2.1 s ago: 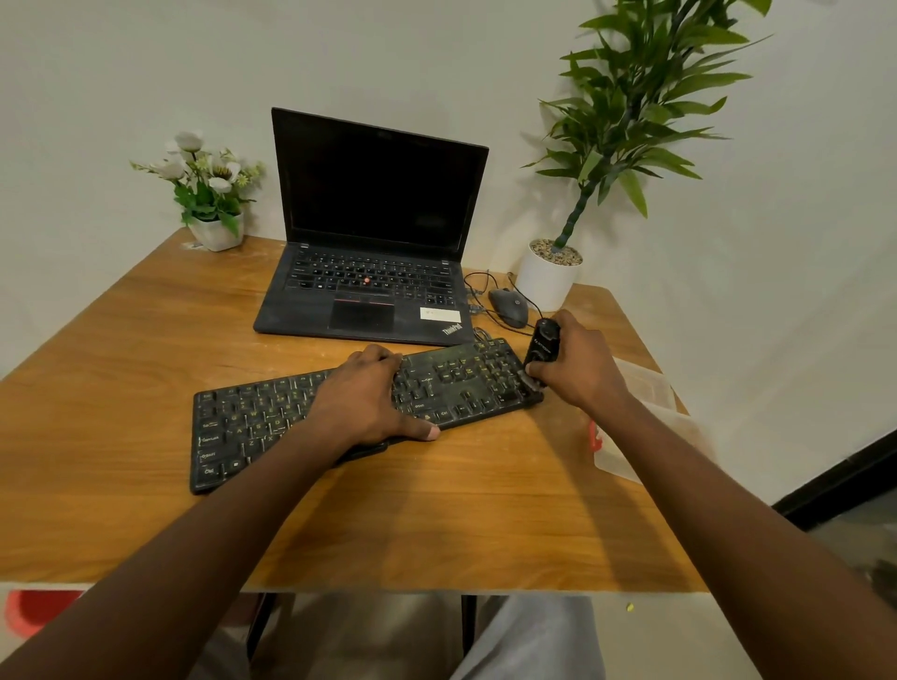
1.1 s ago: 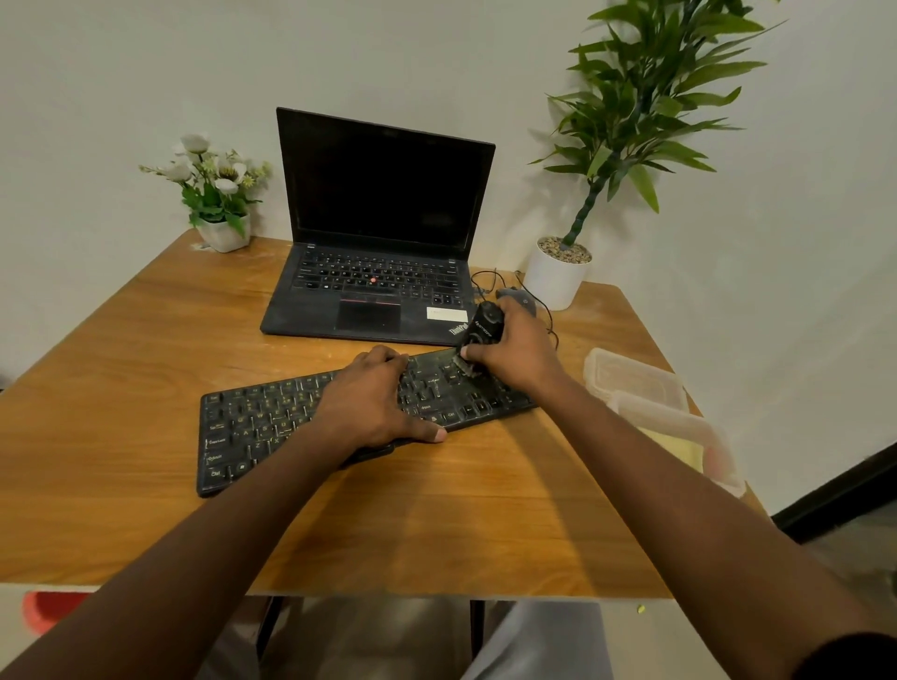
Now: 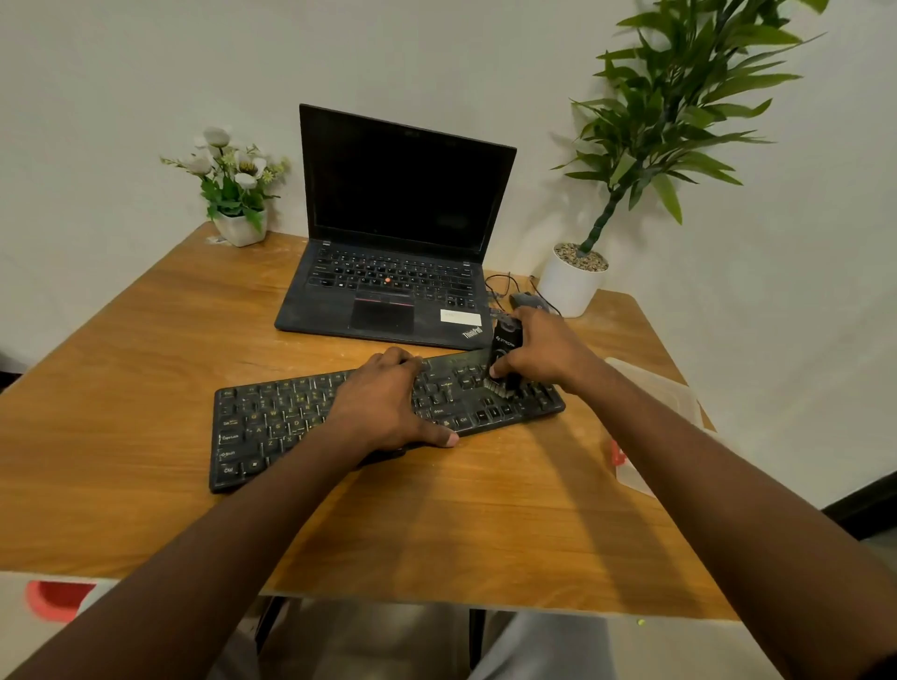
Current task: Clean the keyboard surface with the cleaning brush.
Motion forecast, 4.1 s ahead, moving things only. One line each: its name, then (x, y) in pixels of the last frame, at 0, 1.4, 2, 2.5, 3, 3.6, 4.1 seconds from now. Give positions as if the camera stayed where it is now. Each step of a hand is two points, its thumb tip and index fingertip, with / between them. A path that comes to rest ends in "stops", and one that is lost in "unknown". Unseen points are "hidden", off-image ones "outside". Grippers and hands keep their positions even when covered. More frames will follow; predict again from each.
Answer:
black cleaning brush: (505, 352) (504, 333) (505, 342) (491, 353) (537, 336) (554, 354) (543, 329)
right hand: (490, 373)/(506, 328) (492, 354)/(507, 311) (490, 360)/(507, 318) (476, 373)/(489, 328) (520, 355)/(545, 312) (540, 374)/(558, 337) (526, 346)/(554, 316)

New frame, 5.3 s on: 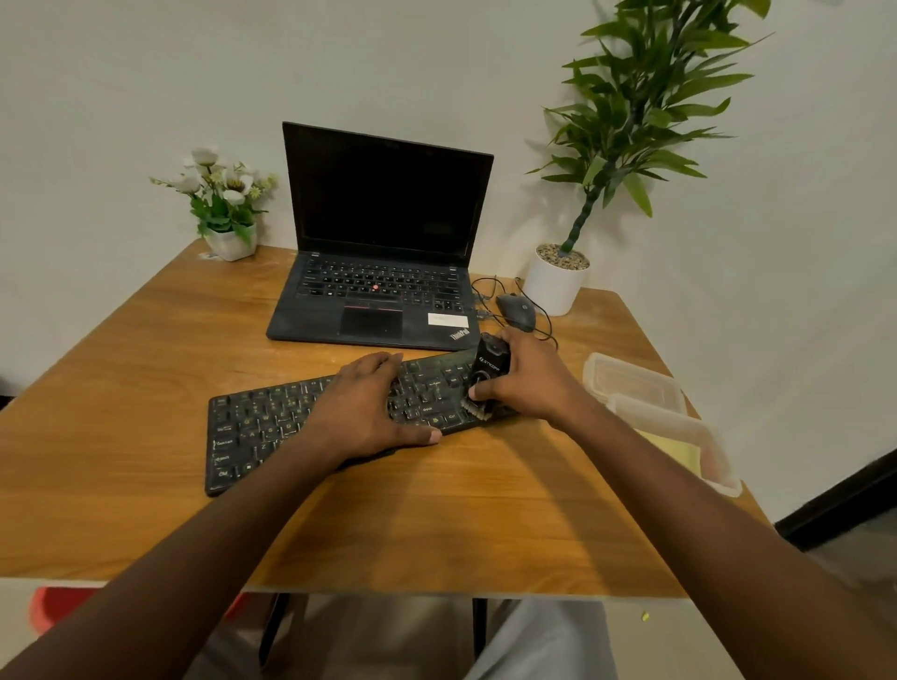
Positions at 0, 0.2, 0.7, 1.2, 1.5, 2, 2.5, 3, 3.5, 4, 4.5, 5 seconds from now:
black cleaning brush: (488, 373) (480, 367) (438, 370) (437, 384) (448, 377) (441, 386) (424, 349) (431, 362) (414, 388) (400, 382) (398, 355) (410, 385)
left hand: (447, 435)/(402, 348) (402, 447)/(355, 355) (376, 462)/(330, 366) stops
right hand: (469, 396)/(486, 351) (461, 386)/(478, 344) (425, 390)/(436, 341) (421, 407)/(434, 359) (431, 398)/(446, 349) (425, 411)/(438, 359) (409, 369)/(428, 325) (417, 384)/(430, 332) (400, 412)/(409, 364) (384, 408)/(397, 357) (384, 378)/(399, 330) (395, 409)/(406, 360)

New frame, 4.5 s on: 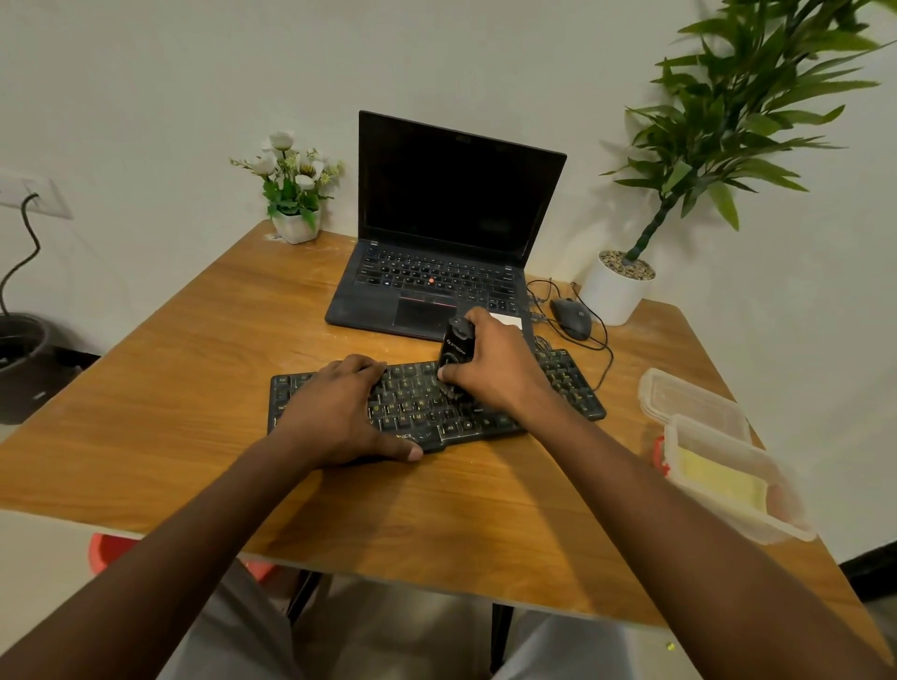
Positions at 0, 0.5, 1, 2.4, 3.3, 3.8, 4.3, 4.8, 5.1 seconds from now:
black cleaning brush: (455, 352) (466, 384) (459, 393) (401, 401) (346, 416) (346, 415) (352, 380) (363, 365) (361, 385)
left hand: (432, 455)/(387, 356) (431, 456)/(386, 356) (430, 456)/(386, 358) (355, 473)/(335, 355) (340, 479)/(329, 358) (340, 479)/(331, 362) (342, 476)/(329, 359) stops
right hand: (441, 374)/(459, 327) (450, 407)/(463, 358) (444, 418)/(457, 370) (383, 430)/(395, 379) (331, 444)/(346, 397) (330, 443)/(344, 394) (334, 403)/(351, 356) (348, 389)/(361, 342) (347, 410)/(358, 368)

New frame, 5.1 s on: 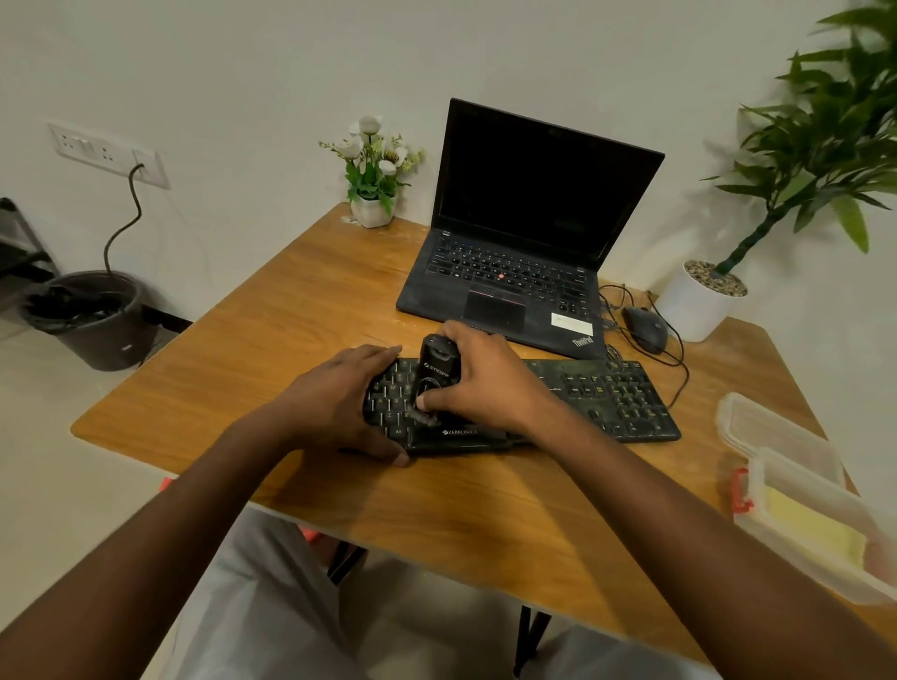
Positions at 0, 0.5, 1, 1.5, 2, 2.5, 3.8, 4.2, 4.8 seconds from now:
black cleaning brush: (436, 376) (417, 363) (416, 361) (416, 355) (452, 342) (497, 352) (526, 353) (518, 375) (469, 340)
right hand: (420, 400)/(434, 359) (400, 387)/(418, 340) (401, 387)/(415, 341) (400, 382)/(414, 338) (435, 368)/(454, 319) (480, 375)/(496, 327) (509, 375)/(526, 326) (509, 399)/(517, 355) (454, 363)/(474, 315)

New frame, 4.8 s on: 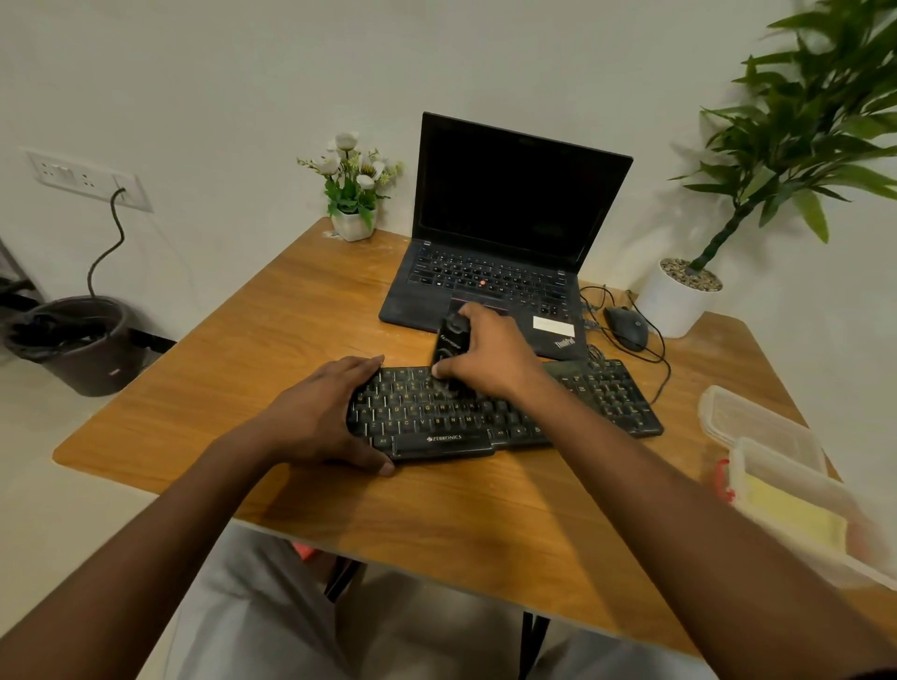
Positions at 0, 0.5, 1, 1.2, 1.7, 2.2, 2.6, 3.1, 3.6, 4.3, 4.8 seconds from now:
black cleaning brush: (450, 346) (468, 350) (521, 331) (477, 333) (492, 344) (514, 345) (525, 332) (472, 343) (434, 337) (442, 334) (338, 339)
left hand: (395, 470)/(385, 348) (395, 470)/(384, 349) (395, 469)/(385, 347) (394, 469)/(383, 347) (395, 470)/(384, 348) (395, 470)/(384, 348) (394, 471)/(383, 348) (393, 473)/(367, 345) (359, 472)/(325, 339) (360, 470)/(320, 337) (360, 471)/(303, 329)
right hand: (436, 371)/(454, 322) (456, 371)/(469, 326) (508, 351)/(526, 309) (465, 353)/(483, 312) (483, 366)/(492, 328) (502, 363)/(514, 322) (506, 350)/(534, 306) (458, 365)/(475, 319) (418, 359)/(438, 314) (429, 355)/(445, 313) (320, 362)/(341, 323)

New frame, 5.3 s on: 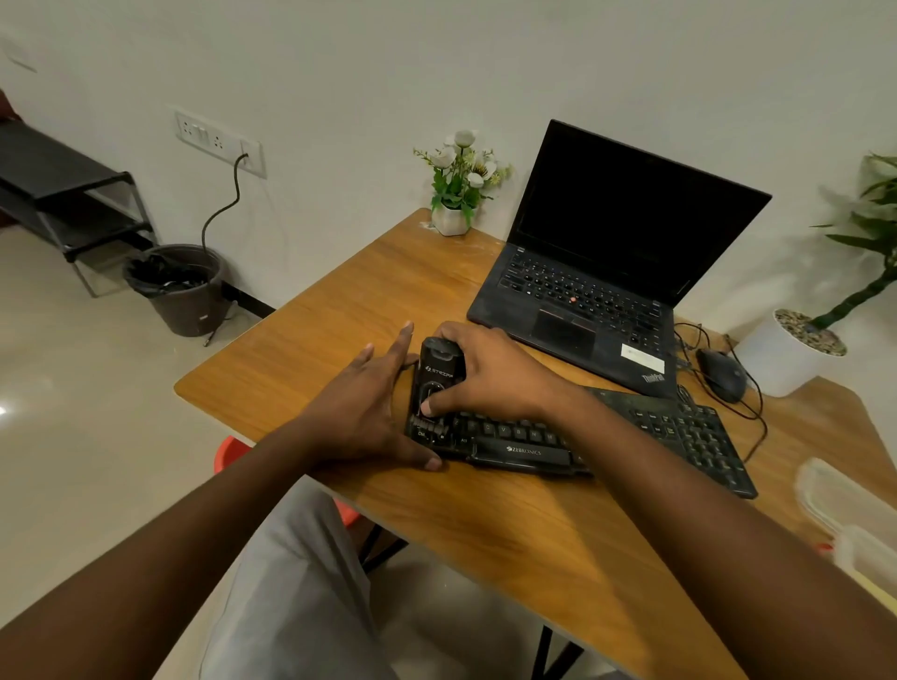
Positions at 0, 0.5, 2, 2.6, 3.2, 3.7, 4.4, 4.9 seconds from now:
black cleaning brush: (436, 383) (423, 376) (489, 361) (528, 407) (454, 400) (505, 430) (485, 381) (485, 342)
left hand: (440, 463)/(406, 316) (445, 458)/(425, 333) (446, 455)/(422, 324) stops
right hand: (423, 409)/(432, 362) (406, 401)/(414, 353) (471, 386)/(484, 342) (511, 434)/(518, 389) (439, 424)/(446, 373) (492, 461)/(489, 415) (462, 405)/(479, 359) (469, 364)/(488, 319)

